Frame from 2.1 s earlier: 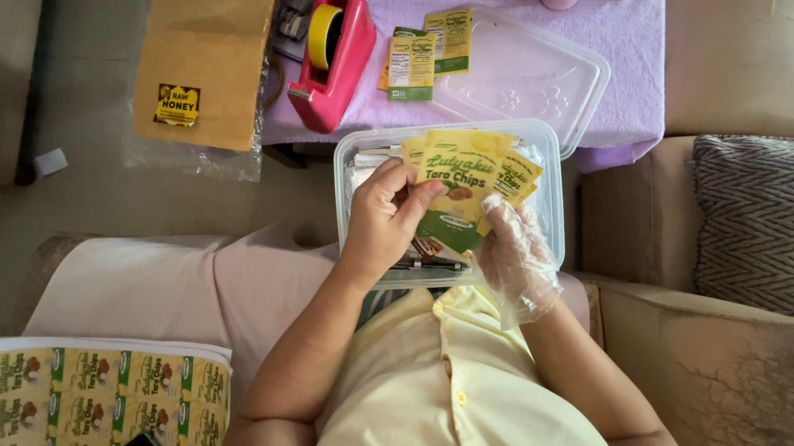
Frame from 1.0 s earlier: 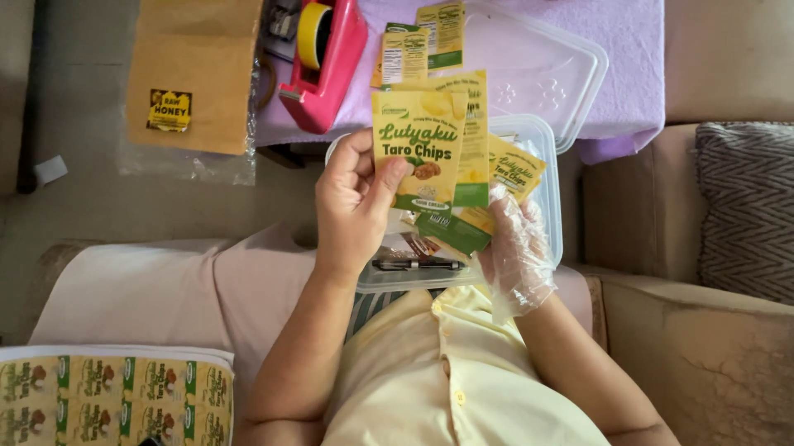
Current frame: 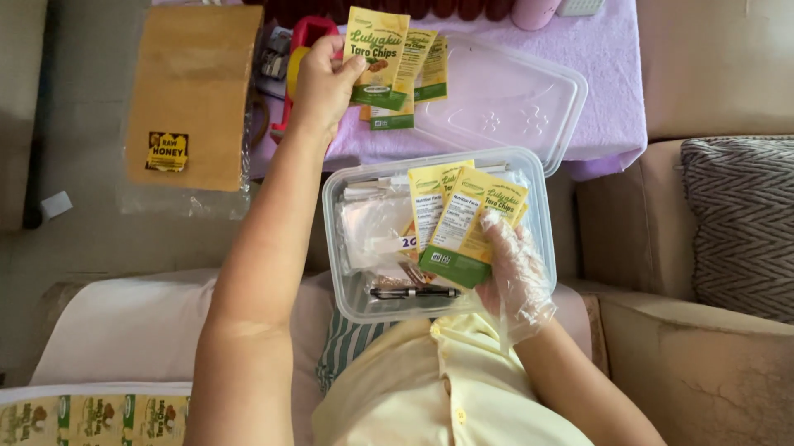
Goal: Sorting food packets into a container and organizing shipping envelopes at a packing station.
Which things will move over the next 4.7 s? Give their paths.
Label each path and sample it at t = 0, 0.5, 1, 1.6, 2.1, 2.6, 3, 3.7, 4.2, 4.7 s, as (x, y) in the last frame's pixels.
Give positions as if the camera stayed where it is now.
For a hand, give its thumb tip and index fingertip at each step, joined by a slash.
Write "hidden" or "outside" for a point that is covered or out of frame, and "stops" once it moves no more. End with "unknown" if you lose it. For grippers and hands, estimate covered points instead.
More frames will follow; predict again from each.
stack of taro chips labels: (469, 225) (467, 226) (472, 218) (442, 214) (437, 225) (432, 220) (435, 226) (427, 223) (437, 213) (442, 178)
pair of taro chips labels: (387, 59) (380, 52) (383, 86) stops
left hand: (363, 61)/(360, 40) (365, 60)/(368, 60) (401, 71)/(389, 42) (431, 214)/(418, 230) (414, 214)/(416, 218) (410, 211)/(416, 204) (400, 221)/(409, 217) (395, 217)/(404, 216) (386, 213)/(394, 211) (395, 187)/(396, 175)
right hand: (486, 217)/(475, 201) (485, 218)/(471, 196) (491, 207)/(483, 193) (462, 215)/(461, 198) (462, 218)/(466, 226) (460, 219)/(475, 216) (451, 220)/(460, 225) (453, 236)/(457, 222) (453, 246)/(501, 176) (486, 188)/(486, 165)

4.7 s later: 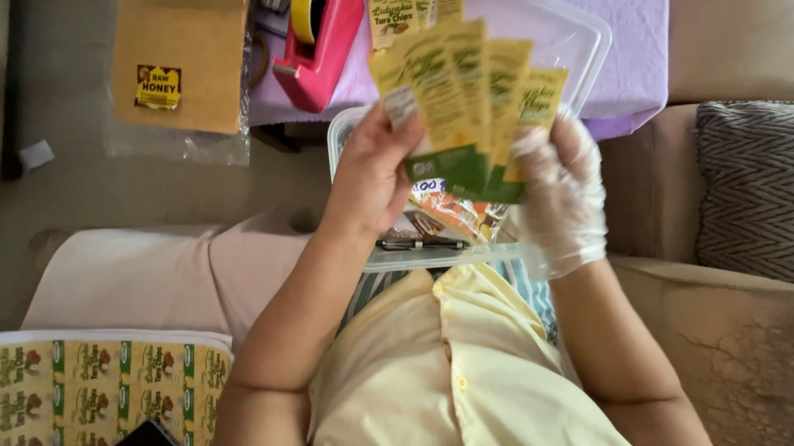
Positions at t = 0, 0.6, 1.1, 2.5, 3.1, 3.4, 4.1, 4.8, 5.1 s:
stack of taro chips labels: (466, 114) (534, 126) (527, 134) (531, 137) (533, 135) (532, 136) (529, 137) (514, 145) (511, 146)
left hand: (415, 123)/(416, 112) (344, 151)/(336, 135) (395, 180)/(377, 137) (431, 192)/(432, 171) (448, 183)/(457, 179) (448, 182)/(446, 174) (435, 186)/(432, 171) (423, 171)/(423, 167) (398, 144)/(399, 130)
right hand: (514, 124)/(516, 100) (524, 136)/(555, 115) (513, 141)/(542, 125) (528, 149)/(555, 129) (532, 145)/(560, 131) (531, 148)/(560, 131) (529, 152)/(554, 128) (514, 144)/(531, 130) (507, 144)/(527, 133)

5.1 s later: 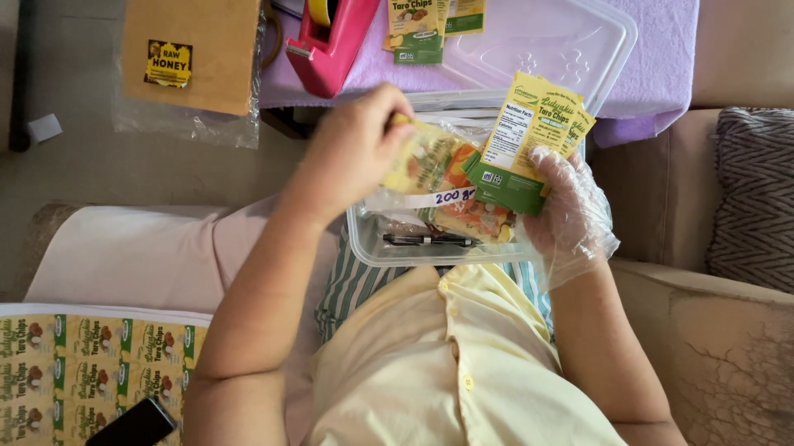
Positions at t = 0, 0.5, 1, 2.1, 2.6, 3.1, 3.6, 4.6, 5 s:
stack of taro chips labels: (528, 141) (517, 153) (495, 171) (521, 157) (519, 167) (523, 151) (525, 153) (522, 160) (517, 158)
taro chips front label: (419, 159) (440, 155) (507, 126) outside outside stops
taro chips nutrition label: hidden hidden hidden hidden hidden hidden hidden (548, 80) outside
left hand: (413, 133)/(414, 118) (398, 119)/(394, 109) (441, 127)/(437, 133) (441, 22)/(437, 3) (506, 125)/(503, 139) (506, 136)/(487, 117) (501, 133)/(504, 112) (502, 112)/(486, 110) outside
right hand: (525, 139)/(546, 128) (511, 170)/(510, 139) (492, 143)/(507, 133) (537, 158)/(523, 148) (551, 156)/(529, 145) (539, 143)/(522, 135) (544, 143)/(524, 135) (555, 143)/(532, 138) (551, 160)/(523, 141)

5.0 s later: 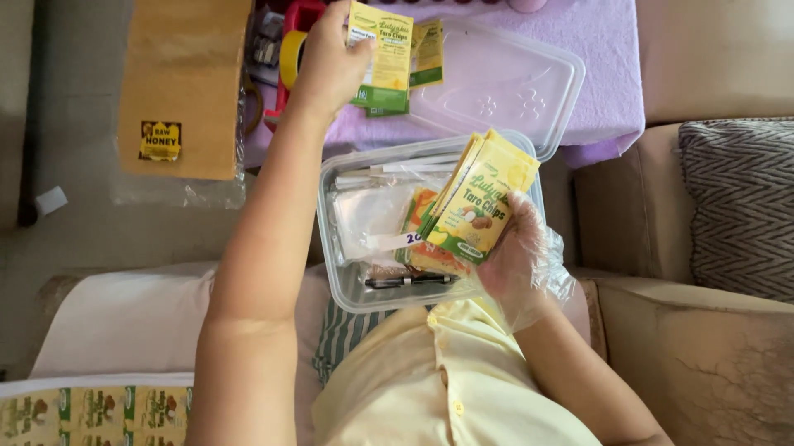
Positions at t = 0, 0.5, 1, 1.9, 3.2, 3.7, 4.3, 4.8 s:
stack of taro chips labels: (481, 196) (479, 194) (479, 195) (474, 194) (468, 204) (475, 200) (374, 201) (300, 188)
taro chips nutrition label: (380, 58) (406, 90) (406, 90) (406, 90) (406, 90) (406, 90) hidden hidden
taro chips front label: hidden hidden (465, 201) (393, 75) (375, 106) stops
taro chips nutrition label: hidden hidden hidden hidden (449, 165) (393, 54) (392, 107) (392, 107)
left hand: (371, 42)/(369, 12) (452, 159)/(458, 141) (459, 191)/(434, 176) (363, 46)/outside (438, 177)/(433, 187) (372, 37)/outside (349, 210)/(365, 161) (285, 202)/(267, 193)
right hand: (511, 195)/(486, 178) (506, 184)/(487, 178) (481, 196)/(482, 172) (498, 194)/(489, 172) (489, 191)/(487, 165) (498, 199)/(493, 181) (434, 197)/(420, 178) (389, 197)/(381, 203)

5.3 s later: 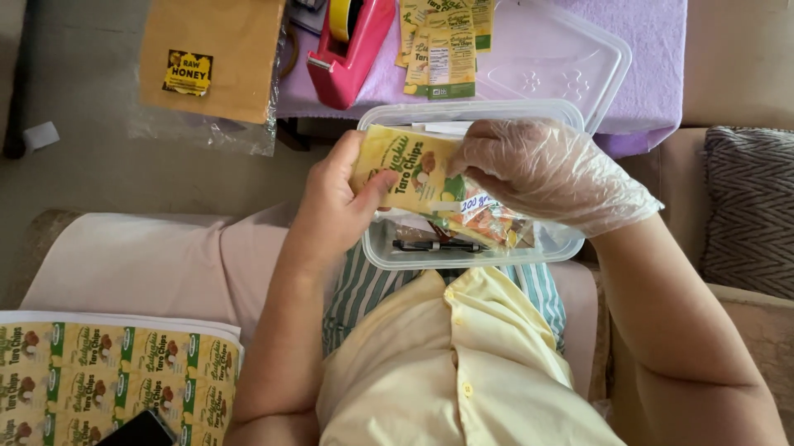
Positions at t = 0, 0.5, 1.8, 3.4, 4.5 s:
clear plastic lid: (538, 63) (538, 63) (538, 63) (512, 127) (469, 183)
stack of taro chips labels: (412, 170) (420, 186) (486, 196) hidden hidden
clear bag of labels marked 200 grams: (479, 208) (481, 215) (507, 208) hidden (459, 210)
left hand: (397, 170)/(388, 147) (406, 178)/(411, 159) (513, 222)/(497, 123) (426, 156)/(377, 86) (393, 201)/(365, 148)
right hand: (463, 163)/(453, 167) (478, 186)/(461, 179) (499, 192)/(502, 196) (630, 175)/(628, 166) (561, 195)/(566, 176)

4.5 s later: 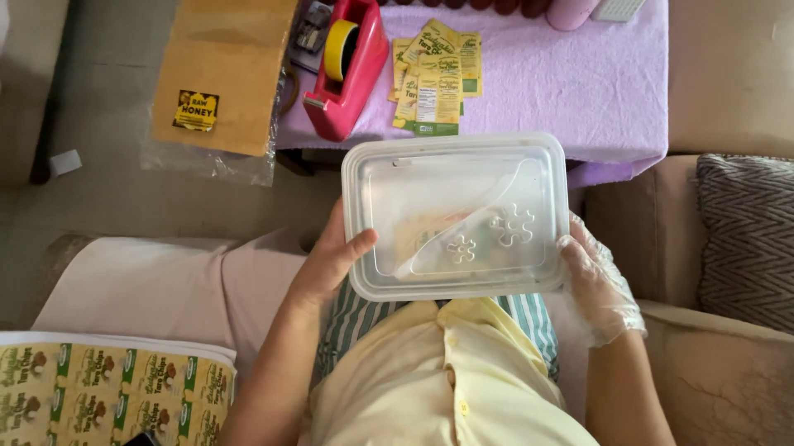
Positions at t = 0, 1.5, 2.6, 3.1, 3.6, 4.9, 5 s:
clear plastic container: (454, 223) outside outside hidden hidden hidden hidden
clear plastic lid: (454, 216) outside outside hidden hidden hidden hidden
clear bag of labels marked 200 grams: (444, 242) outside hidden hidden hidden hidden hidden
left hand: (381, 233)/(357, 181) outside outside (499, 235)/(471, 136) (494, 174)/(512, 136) (459, 161)/(461, 163) (445, 145)/(450, 142)
right hand: (541, 228)/(550, 208) (424, 180)/(425, 171) (454, 123)/(425, 118) (501, 101)/(456, 79) (502, 127)/(492, 108) (456, 179)/(460, 149) (445, 188)/(448, 149)

